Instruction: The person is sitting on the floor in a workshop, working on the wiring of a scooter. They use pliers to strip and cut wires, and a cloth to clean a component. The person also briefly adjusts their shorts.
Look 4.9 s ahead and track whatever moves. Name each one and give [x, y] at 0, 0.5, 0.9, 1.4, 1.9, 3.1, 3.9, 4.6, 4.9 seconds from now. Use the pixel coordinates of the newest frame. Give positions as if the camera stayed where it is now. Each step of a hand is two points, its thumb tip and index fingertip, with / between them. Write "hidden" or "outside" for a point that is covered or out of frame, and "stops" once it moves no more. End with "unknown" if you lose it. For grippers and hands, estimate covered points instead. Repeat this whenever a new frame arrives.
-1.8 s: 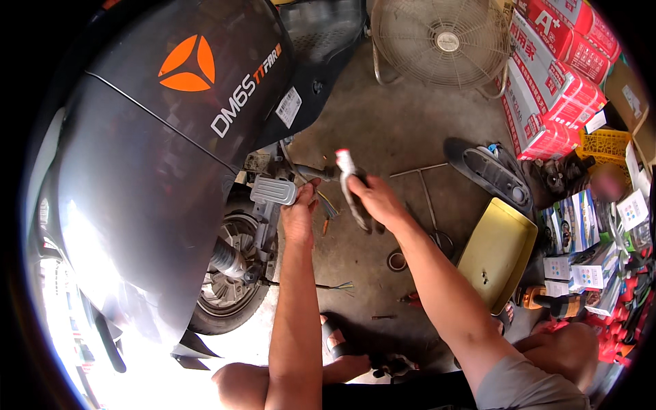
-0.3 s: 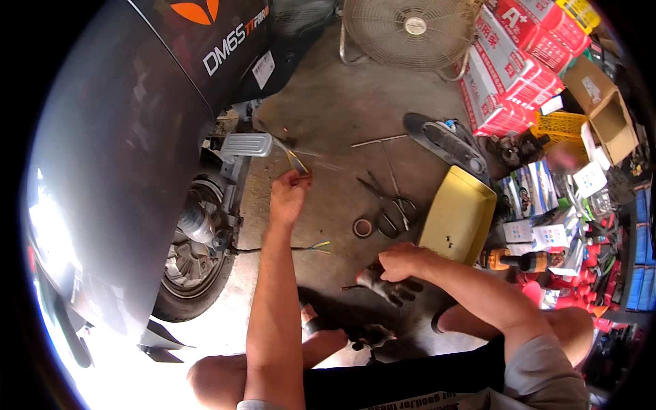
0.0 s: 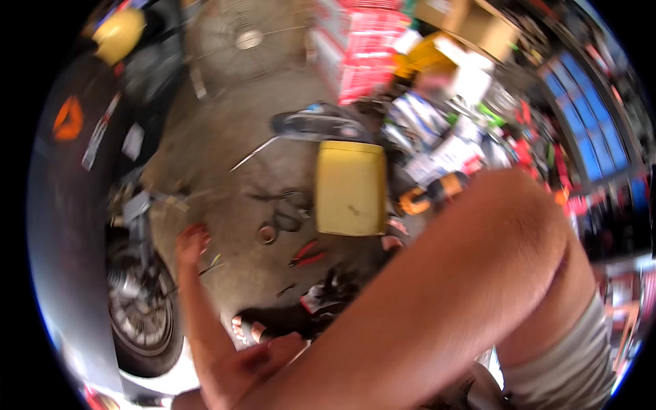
large black scissors: [282, 205] [282, 205] [282, 205] [272, 202] [268, 188] [243, 266] [239, 266] [236, 262] [236, 262]
black motor cable with colored wire ends: [205, 272] [205, 272] [205, 272] [195, 278] [194, 279] [196, 290] stops
left hand: [201, 231]/[205, 226] [218, 221]/[219, 214] [211, 233]/[215, 227] [219, 265]/[216, 263] [219, 266]/[216, 264] [217, 275]/[216, 276] stops
right hand: [277, 373]/[273, 367] outside [281, 233]/[284, 229] [295, 209]/[293, 200] [279, 195]/[282, 194] [271, 273]/[267, 258] [267, 273]/[262, 255] stops

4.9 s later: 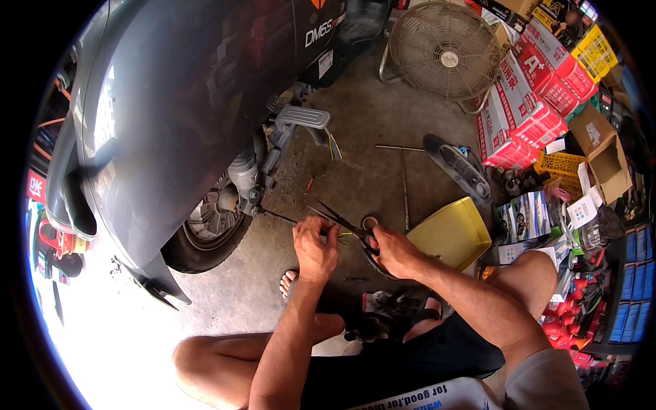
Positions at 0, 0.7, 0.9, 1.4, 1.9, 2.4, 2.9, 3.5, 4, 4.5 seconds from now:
large black scissors: [354, 229] [356, 226] [345, 223] [333, 218] [362, 229] [364, 227] [362, 228] [372, 224] [358, 219] [359, 222]
black motor cable with colored wire ends: [304, 225] [304, 224] [294, 226] [285, 218] [303, 221] [306, 220] [305, 223] [304, 223] stops
left hand: [334, 228]/[329, 228] [331, 227]/[327, 229] [324, 228]/[323, 229] [316, 221]/[314, 224] [336, 220]/[335, 221] [338, 216]/[336, 217] [337, 218]/[335, 218] [335, 221]/[333, 220] [331, 220]/[328, 222] [332, 215]/[329, 214]
right hand: [374, 255]/[381, 237] [376, 246]/[380, 230] [367, 236]/[367, 220] [356, 233]/[357, 218] [371, 249]/[379, 240] [372, 248]/[376, 239] [374, 247]/[380, 238] [385, 250]/[385, 233] [376, 241]/[379, 226] [373, 247]/[374, 233]

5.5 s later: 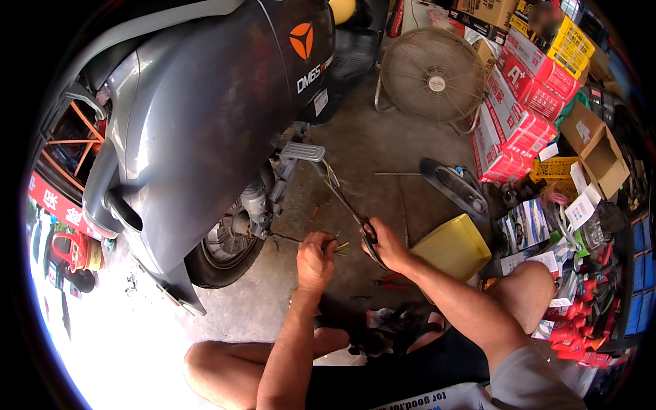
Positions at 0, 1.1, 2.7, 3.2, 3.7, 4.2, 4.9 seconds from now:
large black scissors: [358, 219] [337, 238] [384, 220] [365, 245] [364, 250] [367, 251] [398, 229]
left hand: [332, 242]/[330, 239] [318, 238]/[321, 244] [345, 241]/[333, 250] [336, 238]/[337, 243] [340, 240]/[339, 245] [351, 240]/[336, 246] [345, 235]/[336, 242]
right hand: [363, 242]/[368, 233] [360, 254]/[357, 236] [382, 248]/[382, 239] [377, 261]/[382, 253] [379, 264]/[384, 258] [377, 270]/[385, 264] [394, 246]/[393, 240]

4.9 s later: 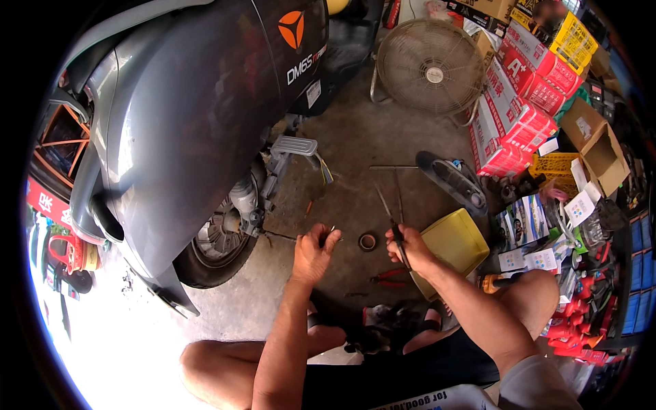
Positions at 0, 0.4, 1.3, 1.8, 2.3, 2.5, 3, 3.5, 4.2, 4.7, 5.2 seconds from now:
large black scissors: [394, 225] [381, 234] [359, 242] [345, 233] [342, 237] [340, 236] [343, 237] [343, 243] [350, 250] [342, 238] [313, 232]
black motor cable with colored wire ends: [301, 240] [303, 238] [298, 237] [293, 237] [290, 238] [290, 237] [290, 236] [294, 240] [301, 242] [295, 239] [272, 237]
left hand: [338, 232]/[329, 239] [333, 240]/[331, 239] [329, 232]/[326, 230] [322, 229]/[322, 230] [320, 233]/[318, 236] [320, 233]/[319, 237] [317, 232]/[314, 235] [325, 237]/[316, 243] [331, 245]/[325, 245] [320, 237]/[318, 238] [296, 233]/[299, 235]
right hand: [389, 243]/[389, 237] [376, 255]/[378, 253] [364, 267]/[366, 257] [361, 260]/[359, 243] [359, 258]/[356, 243] [357, 256]/[358, 244] [359, 259]/[363, 247] [360, 262]/[362, 252] [363, 270]/[367, 260] [357, 257]/[359, 244] [336, 248]/[334, 232]

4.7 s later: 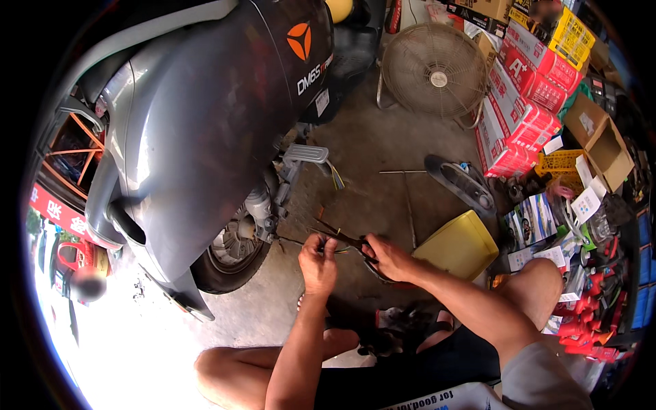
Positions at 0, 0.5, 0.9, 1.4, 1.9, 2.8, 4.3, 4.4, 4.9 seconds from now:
large black scissors: [353, 243] [324, 237] [338, 247] [337, 247] [368, 255] [370, 251] [323, 236] [322, 238] [338, 240]
black motor cable with colored wire ends: [308, 245] [285, 243] [287, 242] [287, 241] [308, 247] [315, 246] [281, 247] [280, 247] [287, 242]
left hand: [332, 242]/[329, 243] [308, 239]/[311, 241] [310, 232]/[314, 236] [311, 235]/[314, 238] [341, 245]/[336, 247] [343, 242]/[341, 243] [295, 241]/[300, 243] [296, 242]/[301, 243] [314, 236]/[314, 239]
right hand: [368, 261]/[370, 248] [347, 253]/[345, 237] [348, 271]/[343, 259] [350, 274]/[345, 265] [374, 274]/[375, 272] [374, 266]/[379, 259] [345, 253]/[341, 236] [345, 253]/[341, 235] [351, 261]/[350, 251]

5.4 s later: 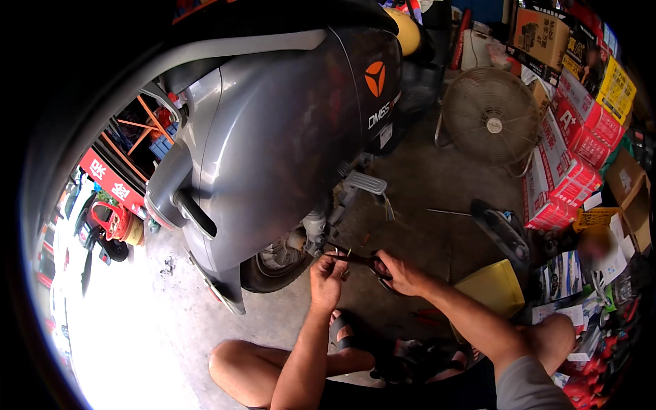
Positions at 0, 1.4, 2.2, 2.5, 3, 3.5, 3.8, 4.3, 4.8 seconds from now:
large black scissors: [365, 261] [405, 282] [412, 285] [408, 284] [428, 279] [427, 282] [406, 284] [411, 285] [414, 286]
black motor cable with colored wire ends: [325, 261] [354, 267] stops
left hand: [346, 261]/[346, 261] [383, 265]/[377, 268] [386, 271]/[385, 268] [384, 270]/[384, 269] [383, 276]/[384, 272] [383, 271]/[379, 271] [383, 268]/[376, 270] [383, 272]/[378, 272] [383, 275]/[378, 273]
right hand: [379, 279]/[378, 262] [410, 303]/[409, 299] [411, 298]/[416, 295] [409, 298]/[414, 296] [430, 278]/[433, 279] [429, 303]/[432, 299] [413, 302]/[416, 293] [417, 301]/[421, 299] [425, 302]/[425, 296]

